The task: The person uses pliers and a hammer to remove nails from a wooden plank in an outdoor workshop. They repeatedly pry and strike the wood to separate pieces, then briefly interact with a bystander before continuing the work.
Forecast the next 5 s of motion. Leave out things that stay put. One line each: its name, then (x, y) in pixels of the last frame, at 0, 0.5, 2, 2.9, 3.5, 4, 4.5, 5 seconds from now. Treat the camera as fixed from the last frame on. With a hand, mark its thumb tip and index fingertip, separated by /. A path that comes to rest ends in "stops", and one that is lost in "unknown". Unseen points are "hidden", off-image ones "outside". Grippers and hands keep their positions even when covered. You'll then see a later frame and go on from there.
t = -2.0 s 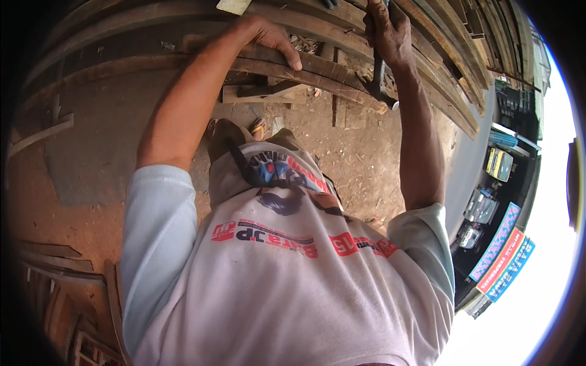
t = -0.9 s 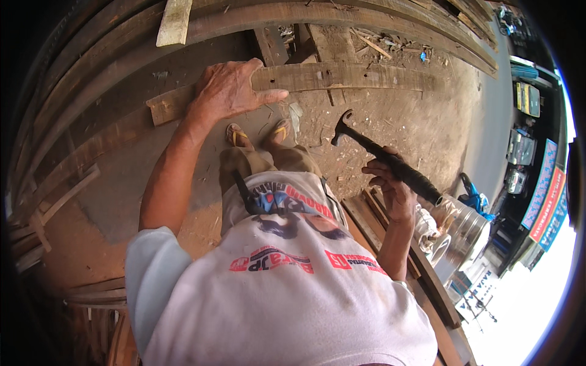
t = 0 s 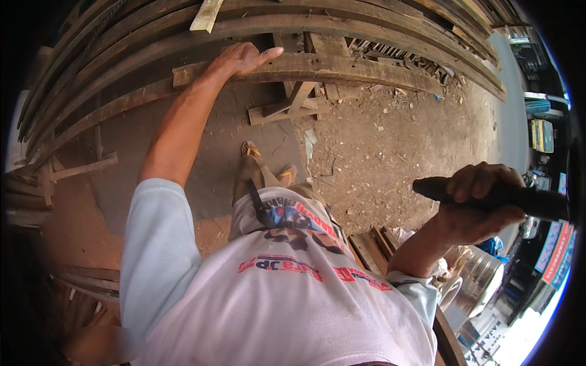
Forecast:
claw hammer with black wrapped handle: (485, 194) (362, 114) (301, 31) (280, 46) (241, 38) outside (231, 53) outside
left hand: (282, 54)/(245, 69) (285, 46)/(246, 62) (296, 93)/(286, 64) (275, 110)/(264, 79) (283, 97)/(272, 68) (283, 105)/(268, 70) (277, 103)/(266, 80) (282, 108)/(267, 72)
right hand: (515, 217)/(496, 162) (351, 132)/(352, 146) (243, 26)/(273, 26) (217, 27)/(241, 18) (218, 46)/(246, 29) outside (209, 76)/(223, 52) outside

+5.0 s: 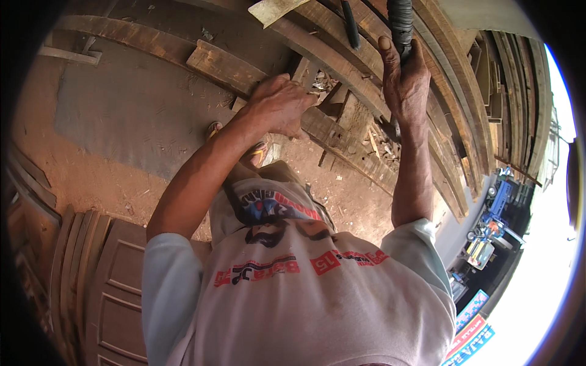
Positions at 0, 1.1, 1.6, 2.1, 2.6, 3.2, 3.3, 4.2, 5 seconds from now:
claw hammer with black wrapped handle: (400, 64) (429, 74) stops
black long-handled pincer pliers: (350, 23) (416, 38) (390, 167) (386, 155) (376, 154) (379, 137) (379, 127) (410, 168) (392, 148)
left hand: (300, 143)/(308, 102) (306, 144)/(313, 107) (366, 148)/(386, 142) (385, 148)/(385, 137) (373, 151)/(378, 139) (275, 133)/(303, 98) (277, 125)/(302, 95) (284, 127)/(307, 102) (285, 124)/(307, 101)
right hand: (378, 42)/(394, 42) (418, 46)/(407, 45) (404, 186)/(397, 170) (406, 197)/(408, 190) (399, 160)/(424, 141) (403, 138)/(391, 126) (401, 127)/(391, 119) (441, 183)/(432, 150) (406, 152)/(406, 117)

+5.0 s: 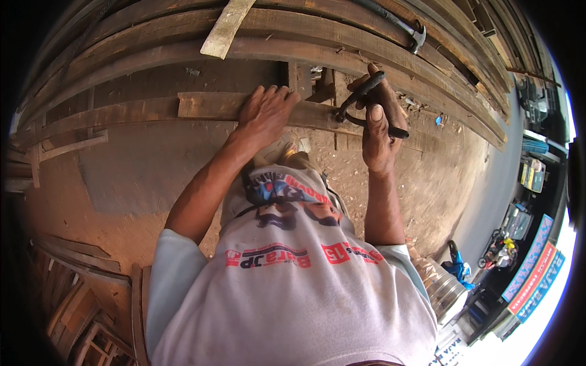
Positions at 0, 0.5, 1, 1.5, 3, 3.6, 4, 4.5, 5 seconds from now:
black long-handled pincer pliers: (366, 107) (365, 113) (375, 98) (375, 114) (380, 109) (373, 109) (367, 80) (387, 88) (380, 102)
right hand: (374, 107)/(371, 70) (384, 105)/(361, 90) (419, 76)/(384, 73) (399, 101)/(394, 81) (409, 89)/(396, 77) (404, 94)/(384, 81) (377, 34)/(365, 46) (410, 62)/(394, 57) (422, 92)/(399, 71)

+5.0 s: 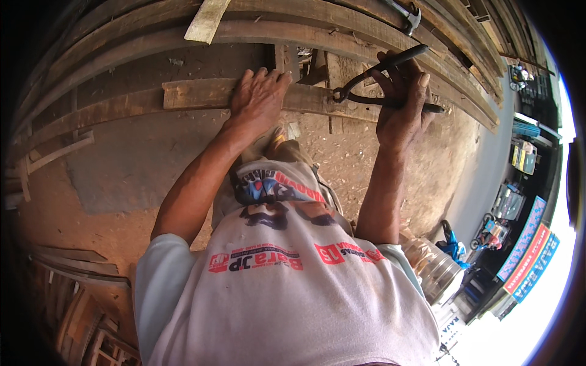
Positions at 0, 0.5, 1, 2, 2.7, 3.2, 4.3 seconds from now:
claw hammer with black wrapped handle: (398, 7) (398, 7) (398, 7) outside outside (428, 74) (417, 178)
black long-handled pincer pliers: (380, 86) (377, 87) (368, 58) outside stops
left hand: (281, 107)/(283, 81) (281, 110)/(284, 82) (289, 110)/(292, 82) (285, 106)/(288, 79) (280, 111)/(281, 82) (279, 120)/(281, 89) (284, 115)/(279, 80)
right hand: (430, 77)/(403, 54) (424, 73)/(390, 59) (385, 18)/(364, 35) outside outside (447, 89)/(430, 70) (371, 189)/(363, 179)

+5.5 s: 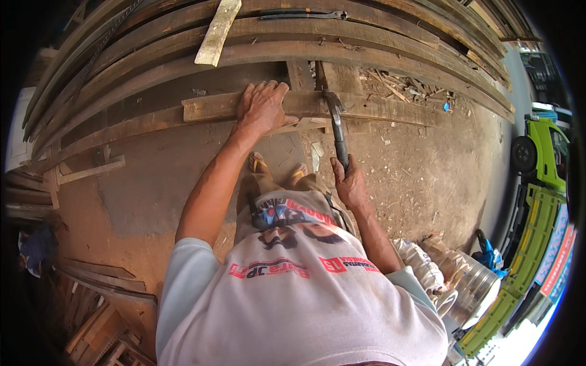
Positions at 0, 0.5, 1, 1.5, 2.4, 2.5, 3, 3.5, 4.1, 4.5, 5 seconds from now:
claw hammer with black wrapped handle: (341, 146) (337, 126) (335, 120) (342, 120) (345, 130) (346, 130) (346, 119) (340, 127) (337, 135) (336, 151) (325, 142)
left hand: (295, 121)/(285, 89) (274, 137)/(258, 116) (264, 244)/(254, 248) (245, 219)/(235, 217) (240, 228)/(238, 230) (236, 221)/(234, 222) (236, 191)/(227, 188) (224, 188)/(217, 183) (246, 163)/(231, 139) outside/(497, 322) (411, 341)/(487, 187)
right hand: (338, 160)/(344, 163) (330, 144)/(337, 136) (333, 139)/(339, 130) (335, 135)/(342, 127) (334, 130)/(341, 130) (335, 131)/(339, 132) (335, 134)/(344, 130) (329, 134)/(337, 125) (325, 143)/(326, 148) (329, 154)/(331, 158) (324, 155)/(327, 156)

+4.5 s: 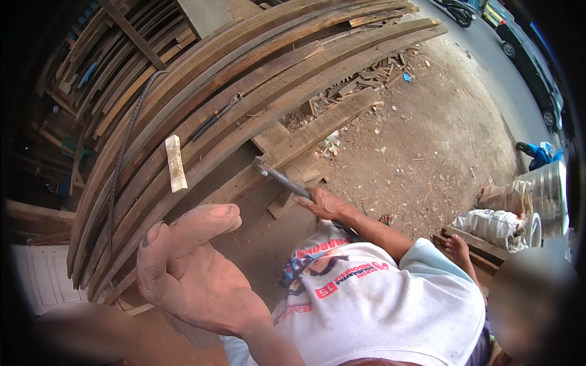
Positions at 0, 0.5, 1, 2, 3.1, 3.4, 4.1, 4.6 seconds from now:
claw hammer with black wrapped handle: (302, 193) (291, 193) (286, 195) (347, 218) (322, 244) (298, 268) (362, 195) (350, 100)
left hand: (317, 362)/(148, 216) (307, 307)/(228, 150) (234, 207)/(211, 182) (243, 202)/(223, 190) (88, 176)/(81, 173) (45, 201)/(49, 181) (244, 204)/(225, 187) (241, 209)/(223, 194)
right hand: (294, 199)/(306, 200) (293, 203)/(305, 201) (288, 213)/(299, 208) (370, 277)/(356, 222) (336, 317)/(337, 256) (303, 321)/(300, 253) (353, 212)/(354, 187) (362, 81)/(344, 90)

